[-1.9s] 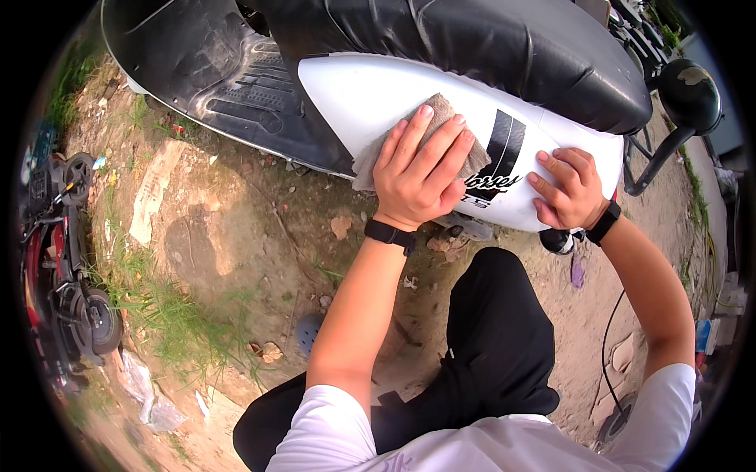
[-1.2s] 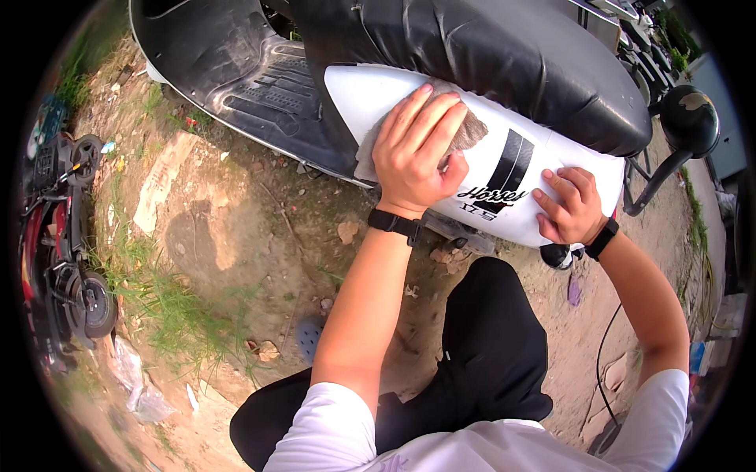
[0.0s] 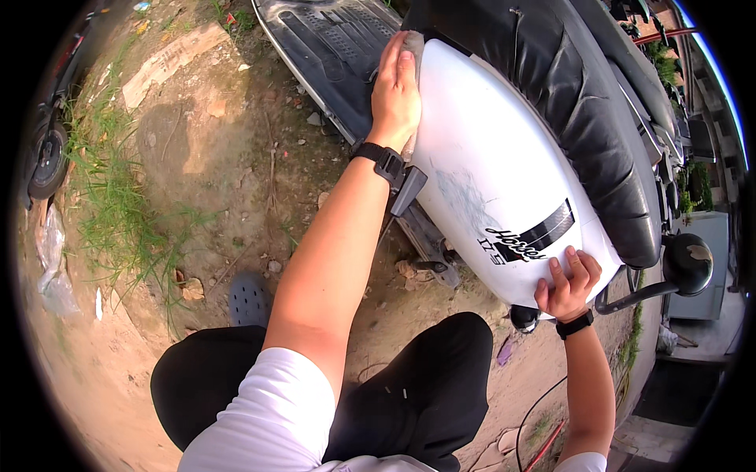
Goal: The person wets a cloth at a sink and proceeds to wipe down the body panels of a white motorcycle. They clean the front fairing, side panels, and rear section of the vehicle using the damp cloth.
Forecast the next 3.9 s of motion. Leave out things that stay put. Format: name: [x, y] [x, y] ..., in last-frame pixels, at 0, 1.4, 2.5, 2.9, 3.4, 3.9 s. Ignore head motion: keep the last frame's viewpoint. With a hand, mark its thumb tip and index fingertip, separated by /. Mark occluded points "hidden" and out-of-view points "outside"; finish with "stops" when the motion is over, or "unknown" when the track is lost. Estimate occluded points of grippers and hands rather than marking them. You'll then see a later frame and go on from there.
grey-brown cloth: [412, 83] [456, 254] [471, 283] [451, 266] [474, 291] [483, 297]
left hand: [406, 54]/[404, 37] [437, 232]/[433, 216] [492, 311]/[516, 320] [477, 300]/[498, 293] [484, 330]/[492, 329] [487, 337]/[491, 334]

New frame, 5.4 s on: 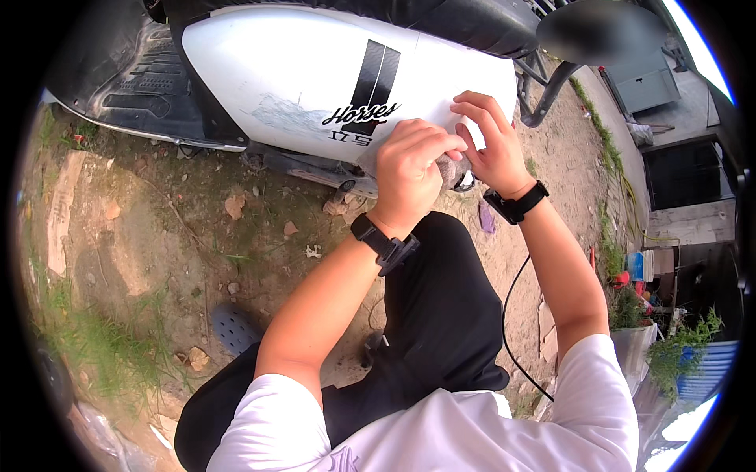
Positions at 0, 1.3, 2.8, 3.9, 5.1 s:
grey-brown cloth: [451, 170] [515, 149] [490, 196] [467, 146] [491, 122]
left hand: [427, 152]/[457, 145] [510, 133]/[508, 105] [498, 184]/[508, 175] [470, 115]/[458, 88] outside
right hand: [463, 132]/[453, 109] [539, 163]/[533, 143] [485, 220]/[495, 168] [424, 204]/[478, 131] [481, 152]/[505, 118]

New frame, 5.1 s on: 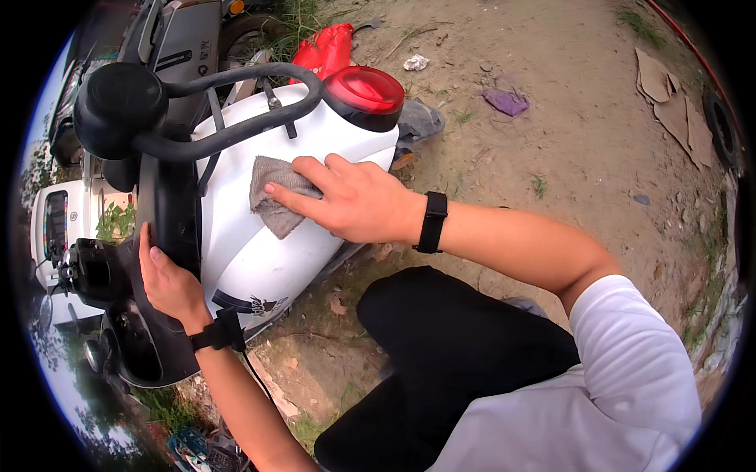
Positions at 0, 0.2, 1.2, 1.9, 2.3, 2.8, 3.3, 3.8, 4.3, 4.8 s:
grey-brown cloth: [281, 197] [230, 181] [239, 168] [239, 147] [212, 154] [226, 152] [74, 162] [133, 50] [152, 60] [179, 97]
left hand: [149, 247]/[145, 223] [150, 245]/[146, 222] [153, 244]/[147, 221] [156, 247]/[150, 226] [159, 244]/[150, 225] [167, 240]/[155, 222] [171, 233]/[155, 217] [176, 223]/[159, 208] [196, 243]/[178, 221] [203, 235]/[186, 152]
right hand: [327, 196]/[278, 177] [269, 194]/[237, 163] [266, 191]/[242, 163] [280, 147]/[239, 108] [202, 151]/[205, 99] [252, 141]/[240, 121] [100, 151]/[57, 113] [85, 107]/[92, 104] [132, 82]/[155, 57] [149, 121]/[192, 103]

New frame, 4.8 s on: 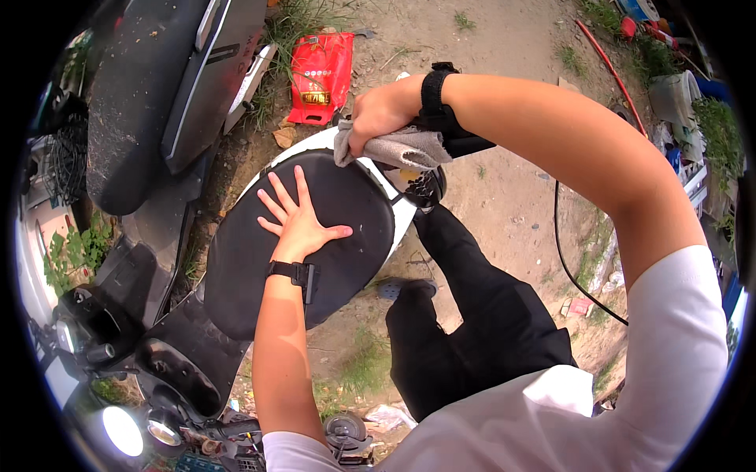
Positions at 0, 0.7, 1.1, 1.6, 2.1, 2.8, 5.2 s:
grey-brown cloth: [390, 146] [420, 163] [368, 142] [357, 131] [388, 127] [423, 199] [441, 173]
left hand: [351, 236]/[293, 167] [334, 267]/[271, 203] [311, 229]/[271, 188] [299, 159]/[302, 162] [302, 166]/[304, 169] [297, 167]/[299, 170] [296, 163]/[295, 166]
right hand: [355, 158]/[371, 143] [418, 168]/[406, 161] [356, 137]/[360, 125] [361, 141]/[362, 127] [384, 135]/[389, 127] [418, 207]/[420, 179] [404, 199]/[401, 202]

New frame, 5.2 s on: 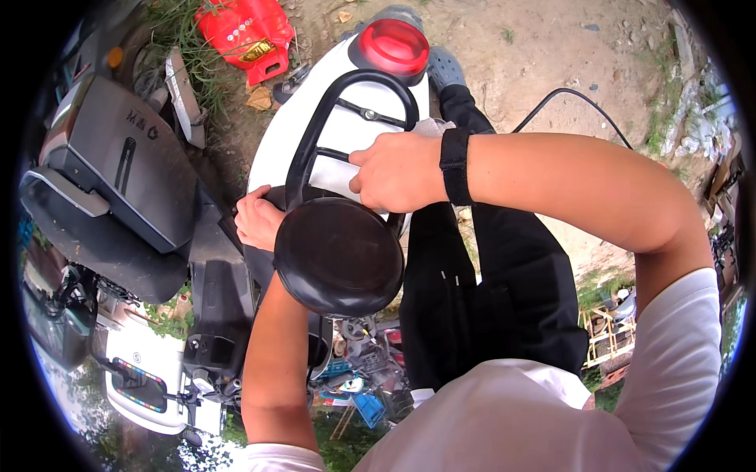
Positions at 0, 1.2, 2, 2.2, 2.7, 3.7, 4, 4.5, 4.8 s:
grey-brown cloth: [430, 127] [319, 184] [350, 155] [349, 161] [387, 108] [387, 115] [383, 112] [435, 63] [436, 53]
right hand: [387, 199]/[388, 198] [319, 180]/[311, 135] [320, 165]/[332, 149] [333, 165]/[335, 156] [364, 128]/[368, 101] [400, 119]/[395, 110] [392, 117]/[387, 99] [397, 102]/[393, 99] [417, 110]/[410, 109]

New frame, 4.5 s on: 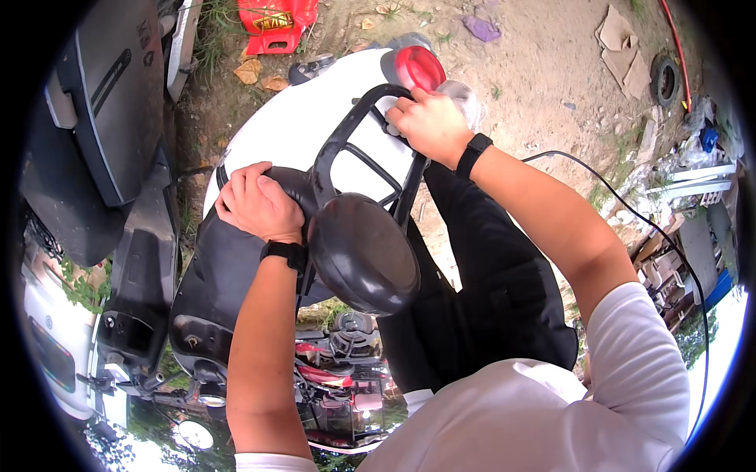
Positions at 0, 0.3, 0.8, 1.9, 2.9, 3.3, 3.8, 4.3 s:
grey-brown cloth: [455, 104] [464, 98] [454, 109] [428, 108] [357, 88] [302, 191] [411, 107] [279, 171]
right hand: [408, 124]/[405, 120] [427, 139]/[421, 135] [417, 150]/[410, 142] [407, 156]/[396, 148] [364, 100]/[354, 85] [323, 194]/[302, 189] [403, 85]/[406, 68] [260, 169]/[251, 147]

